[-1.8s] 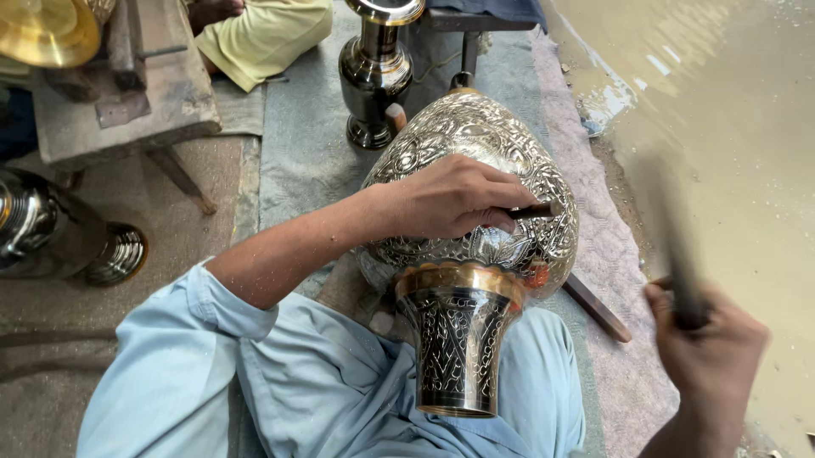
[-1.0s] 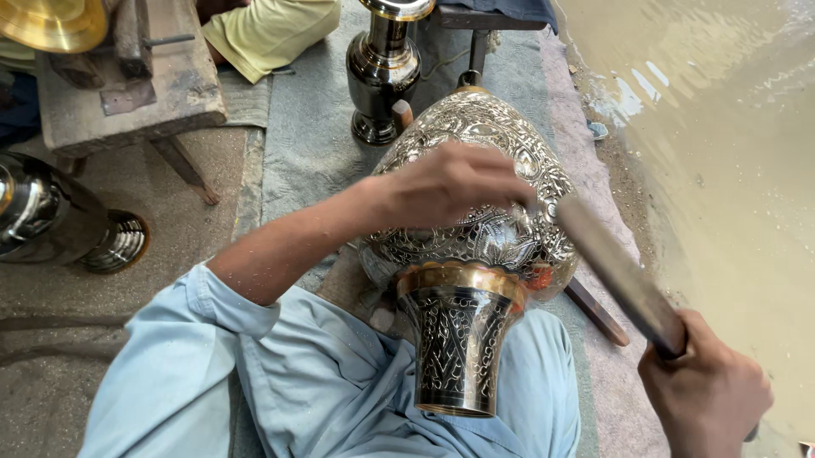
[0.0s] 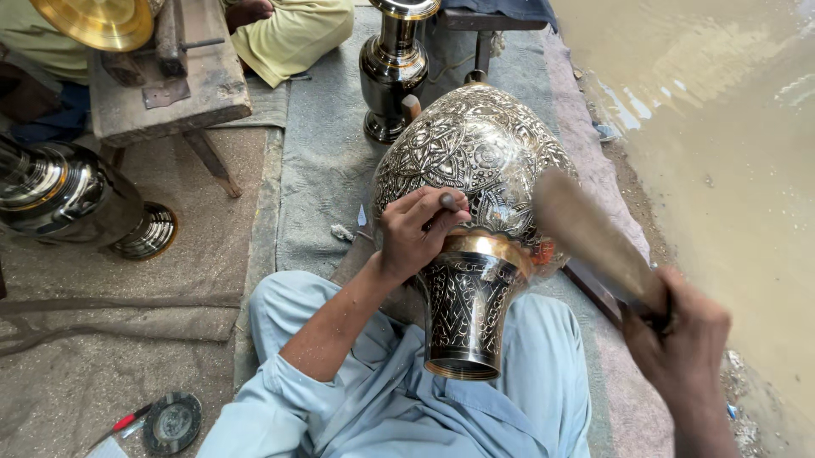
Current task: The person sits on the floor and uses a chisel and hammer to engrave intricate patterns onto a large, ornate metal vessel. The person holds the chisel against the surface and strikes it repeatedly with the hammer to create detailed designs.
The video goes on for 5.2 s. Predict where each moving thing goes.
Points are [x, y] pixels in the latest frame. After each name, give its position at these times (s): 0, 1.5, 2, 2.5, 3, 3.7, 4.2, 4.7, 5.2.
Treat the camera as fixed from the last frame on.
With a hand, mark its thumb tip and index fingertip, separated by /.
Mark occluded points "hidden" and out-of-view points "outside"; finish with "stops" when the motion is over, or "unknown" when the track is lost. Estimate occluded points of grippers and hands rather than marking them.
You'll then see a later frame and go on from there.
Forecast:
flat wooden mallet stick: [609, 254] [536, 193] [524, 196] [514, 208] [520, 219] [527, 197] [443, 264] [476, 255] [476, 231]
small metal chisel: [450, 204] [458, 206] [459, 209] hidden hidden [434, 220] [435, 219] hidden hidden
left hand: [466, 210]/[457, 199] [467, 213]/[460, 198] [468, 214]/[462, 199] [469, 216]/[470, 202] [468, 224]/[475, 208] [456, 225]/[443, 211] [444, 224]/[445, 209] [452, 233]/[445, 218] [449, 231]/[445, 210]
right hand: [623, 296]/[639, 289] [644, 236]/[636, 216] [631, 248]/[622, 219] [620, 260]/[606, 237] [626, 259]/[614, 240] [634, 219]/[622, 219] [570, 256]/[562, 229] [580, 264]/[581, 222] [574, 254]/[578, 228]

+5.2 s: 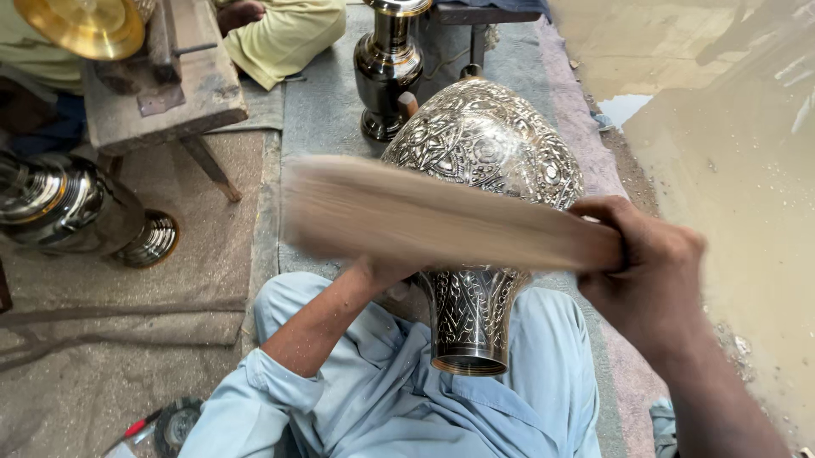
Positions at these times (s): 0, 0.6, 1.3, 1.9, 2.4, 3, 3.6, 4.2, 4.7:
flat wooden mallet stick: [469, 228] [482, 222] [471, 205] [451, 233] [533, 219] [462, 230] [467, 229] [505, 213] [516, 194]
left hand: [445, 230]/[440, 209] [451, 230]/[451, 212] [453, 230]/[452, 212] [444, 236]/[446, 230] [445, 229]/[433, 213] [437, 234]/[432, 219] [428, 227]/[424, 211] [434, 219]/[424, 205] [453, 202]/[441, 185]
right hand: [567, 246]/[570, 220] [582, 244]/[587, 226] [588, 244]/[583, 232] [580, 247]/[572, 225] [628, 249]/[613, 234] [571, 233]/[575, 224] [562, 244]/[566, 232] [654, 243]/[641, 208] [658, 228]/[643, 197]

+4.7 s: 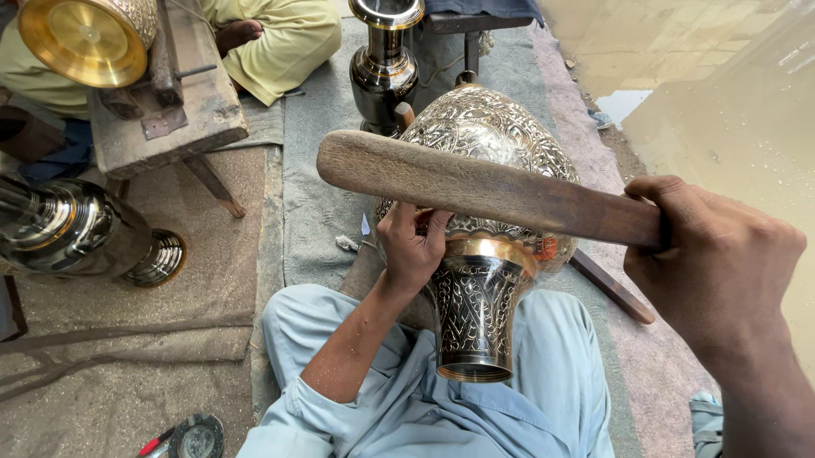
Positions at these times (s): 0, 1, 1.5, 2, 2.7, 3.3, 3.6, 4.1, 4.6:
flat wooden mallet stick: [509, 195] [529, 164] [546, 99] [544, 166] [533, 134] [528, 163] [570, 221] [588, 206] [512, 144]
small metal chisel: hidden [460, 185] [461, 175] [466, 182] [474, 178] [477, 185] [457, 196] [425, 213] [420, 211]
left hand: [449, 205]/[436, 188] [478, 187]/[463, 182] [479, 189]/[465, 180] [479, 189]/[469, 177] [483, 195]/[474, 180] [482, 198]/[474, 181] [472, 210]/[469, 204] [446, 217]/[438, 206] [447, 209]/[434, 207]
right hand: [652, 224]/[635, 194] [643, 175]/[634, 171] [651, 194]/[633, 179] [652, 190]/[644, 180] [606, 195]/[589, 168] [658, 203]/[651, 203] [678, 243]/[671, 231] [612, 262]/[631, 262] [555, 187]/[580, 178]

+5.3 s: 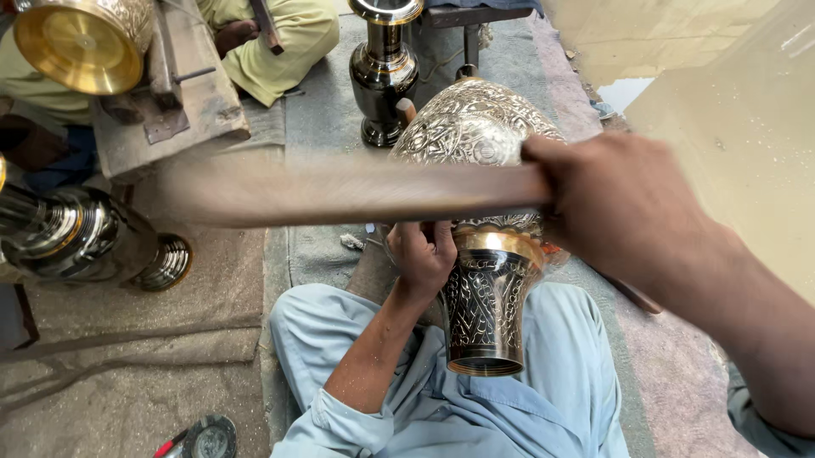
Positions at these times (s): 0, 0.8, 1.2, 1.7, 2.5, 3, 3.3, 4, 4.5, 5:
flat wooden mallet stick: [388, 191] [462, 191] [471, 201] [506, 195] [513, 198] [543, 211] [513, 209] [500, 209] [518, 213] [542, 220]
left hand: [446, 208]/[433, 201] [450, 208]/[441, 197] [449, 212]/[438, 199] [453, 211]/[440, 208] [457, 214]/[447, 205] [454, 216]/[450, 205] [455, 215]/[454, 204] [450, 223]/[455, 208] [446, 218]/[442, 203] [448, 221]/[448, 209]
right hand: [539, 198]/[556, 194] [579, 188]/[580, 181] [590, 184]/[581, 169] [591, 190]/[588, 184] [609, 204]/[599, 192] [616, 211]/[611, 204] [617, 220]/[605, 208] [570, 219]/[579, 202] [578, 204]/[583, 196] [617, 236]/[610, 214]

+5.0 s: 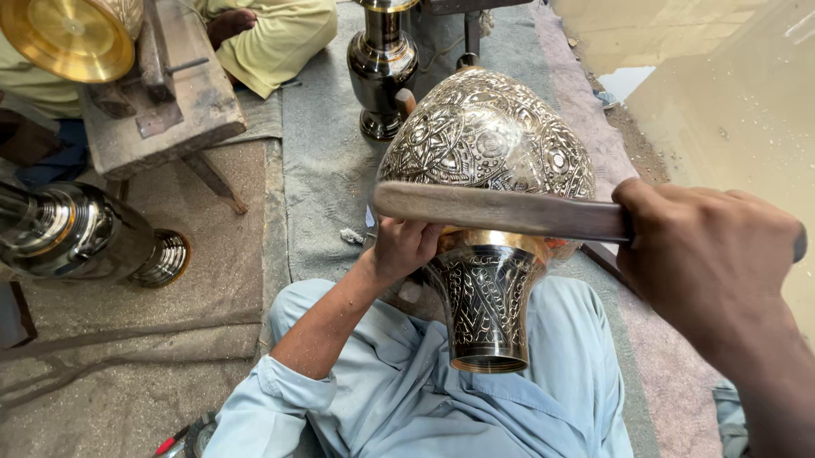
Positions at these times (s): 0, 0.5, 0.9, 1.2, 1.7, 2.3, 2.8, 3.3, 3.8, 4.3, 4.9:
flat wooden mallet stick: [541, 214] [560, 223] [675, 244] [558, 221] [575, 218] [577, 254] [596, 226] [596, 143] [539, 55] [486, 101] [577, 72]
left hand: [445, 217]/[445, 205] [443, 216]/[439, 207] [447, 218]/[444, 209] [455, 226]/[447, 216] [450, 223]/[446, 208] [446, 221]/[447, 211] [452, 197]/[440, 186] [465, 190]/[451, 184] [457, 186]/[444, 185] [457, 187]/[445, 188] [460, 189]/[451, 188]
right hand: [619, 229]/[612, 206] [663, 249]/[653, 223] [663, 247]/[656, 221] [664, 241]/[650, 202] [667, 233]/[655, 207] [641, 263]/[651, 223] [640, 242]/[644, 228] [630, 157]/[642, 157] [576, 143]/[545, 93] [626, 137]/[618, 133] [618, 143]/[603, 128]

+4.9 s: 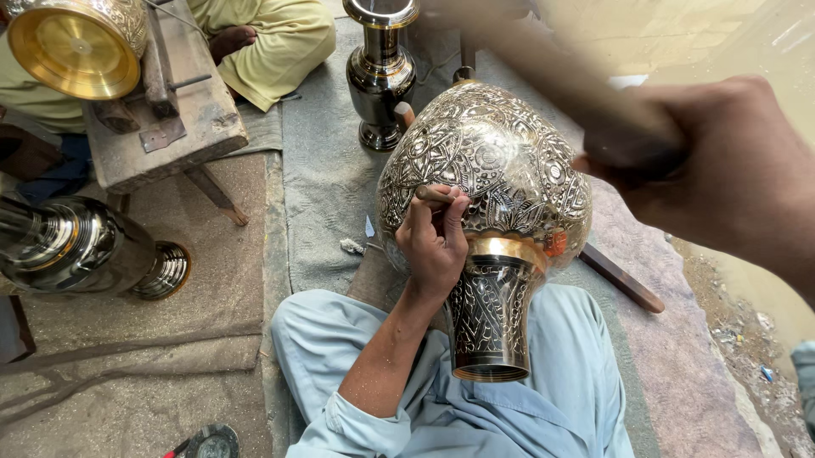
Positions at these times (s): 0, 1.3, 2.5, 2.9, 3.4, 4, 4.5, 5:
flat wooden mallet stick: [573, 87] [544, 138] [582, 129] [569, 181] [751, 127] [576, 199] [623, 82] [489, 129]
small metal chisel: [436, 196] [443, 194] [452, 203] [458, 204] [462, 205] [446, 198] [432, 193] [429, 185]
left hand: [460, 198]/[451, 198] [465, 199]/[452, 198] [474, 207]/[463, 204] [475, 209]/[464, 205] [474, 215]/[464, 208] [437, 190]/[437, 191] [457, 188]/[445, 183] [456, 187]/[440, 183]
right hand: [614, 154]/[599, 140] [639, 174]/[642, 168] [663, 182]/[653, 172] [658, 187]/[657, 179] [665, 207]/[647, 176] [691, 216]/[678, 175] [546, 150]/[549, 151] [519, 142]/[539, 135]

